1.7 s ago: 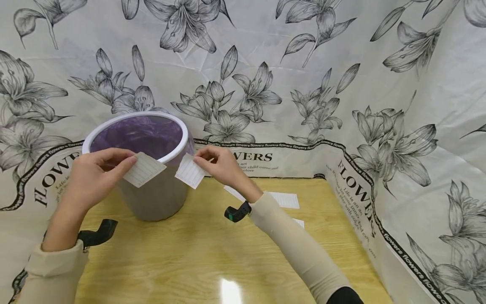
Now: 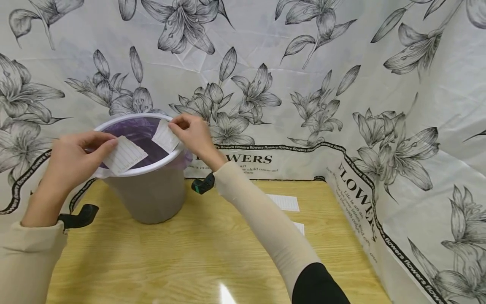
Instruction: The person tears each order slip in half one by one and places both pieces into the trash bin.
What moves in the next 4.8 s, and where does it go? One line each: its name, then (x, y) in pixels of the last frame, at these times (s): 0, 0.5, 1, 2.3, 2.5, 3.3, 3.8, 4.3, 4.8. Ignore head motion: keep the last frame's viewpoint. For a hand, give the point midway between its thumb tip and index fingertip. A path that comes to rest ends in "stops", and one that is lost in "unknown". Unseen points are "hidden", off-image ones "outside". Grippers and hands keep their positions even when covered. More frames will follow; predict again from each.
torn half of a lined white slip: (124, 155) (124, 151) (120, 141) hidden hidden hidden hidden hidden hidden
torn half of a lined white slip: (166, 137) (163, 139) (159, 153) hidden hidden hidden hidden hidden hidden
left hand: (124, 142) (124, 138) (122, 128) (130, 122) (150, 124) (210, 169) (221, 194) (221, 206) (220, 210)
right hand: (178, 125) (175, 127) (174, 130) (241, 157) (248, 167) (259, 185) (256, 188) (256, 188) (252, 195)

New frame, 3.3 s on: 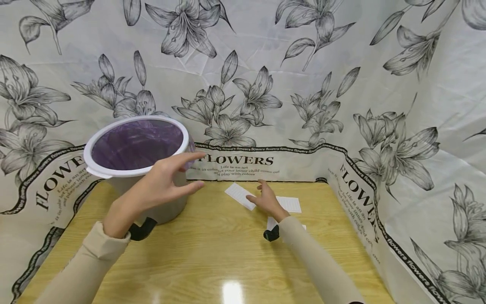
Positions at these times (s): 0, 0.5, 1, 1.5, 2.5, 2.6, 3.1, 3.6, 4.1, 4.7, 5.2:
lined white order slip: (241, 196) (241, 196) (241, 196) (238, 198) (228, 217) (228, 218) (223, 236) (223, 242) (223, 247) (223, 249) (224, 251)
left hand: (212, 169) (222, 194) (222, 207) (222, 210) (223, 214) (225, 214) (230, 216) (232, 229) (233, 233) (233, 236) (232, 238)
right hand: (261, 186) (257, 189) (257, 189) (254, 196) (243, 215) (241, 215) (234, 225) (233, 230) (234, 235) (233, 236) (234, 239)

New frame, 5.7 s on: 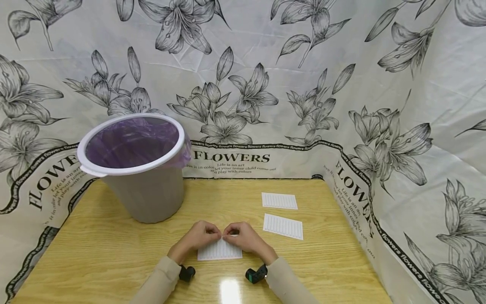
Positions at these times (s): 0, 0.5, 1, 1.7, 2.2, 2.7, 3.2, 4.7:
lined white order slip: (220, 248) (219, 246) (219, 246) (218, 246) (218, 245) (220, 243) (219, 243) (210, 241)
left hand: (229, 235) (225, 233) (225, 233) (225, 233) (225, 233) (221, 231) (219, 232) (217, 230)
right hand: (231, 236) (233, 235) (232, 235) (232, 235) (232, 234) (238, 229) (238, 231) (242, 229)

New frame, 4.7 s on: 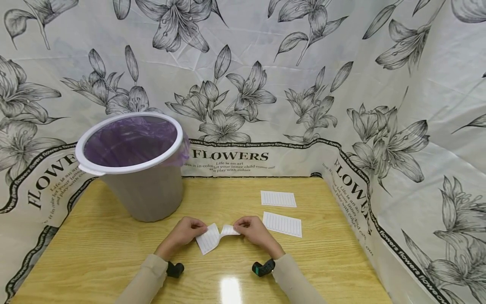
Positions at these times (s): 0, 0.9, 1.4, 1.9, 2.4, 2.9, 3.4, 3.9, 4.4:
lined white order slip: (209, 239) (209, 237) (208, 232) (203, 230) (198, 221) (191, 215) (184, 205) (183, 199) (185, 192)
torn half of a lined white slip: (229, 231) (234, 231) (236, 229) (236, 227) (230, 223) (225, 212) (221, 203) (217, 195) (218, 182)
left hand: (216, 228) (214, 227) (211, 224) (205, 222) (201, 214) (195, 207) (188, 198) (186, 191) (187, 184)
right hand: (241, 227) (248, 225) (251, 225) (251, 221) (245, 215) (241, 205) (238, 196) (233, 187) (233, 174)

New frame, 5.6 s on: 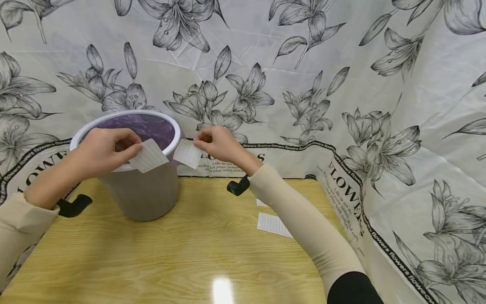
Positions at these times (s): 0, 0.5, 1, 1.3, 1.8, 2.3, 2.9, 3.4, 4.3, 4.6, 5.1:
lined white order slip: (149, 156) (125, 142) (115, 133) (111, 132) (110, 131) (108, 130) (114, 133) (116, 139) hidden hidden hidden
torn half of a lined white slip: (188, 153) (177, 142) (171, 133) (163, 131) (157, 132) (159, 137) hidden hidden hidden hidden hidden
left hand: (150, 149) (127, 135) (115, 125) (111, 124) (110, 123) (109, 119) (114, 122) (117, 127) (155, 137) (180, 151) (213, 183)
right hand: (203, 144) (193, 133) (189, 125) (183, 123) (176, 125) (178, 130) (196, 132) (212, 156) (243, 191) (259, 199) (279, 212)

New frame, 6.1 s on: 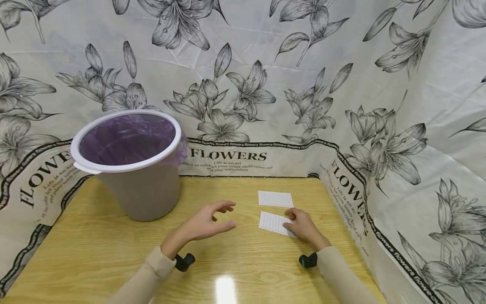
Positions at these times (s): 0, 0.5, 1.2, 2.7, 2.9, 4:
lined white order slip: (278, 224) (273, 228) (255, 236) (228, 248) (227, 249) (225, 243)
left hand: (244, 212) (245, 220) (244, 220) (233, 232) stops
right hand: (292, 218) (286, 222) (263, 223) (236, 233) stops

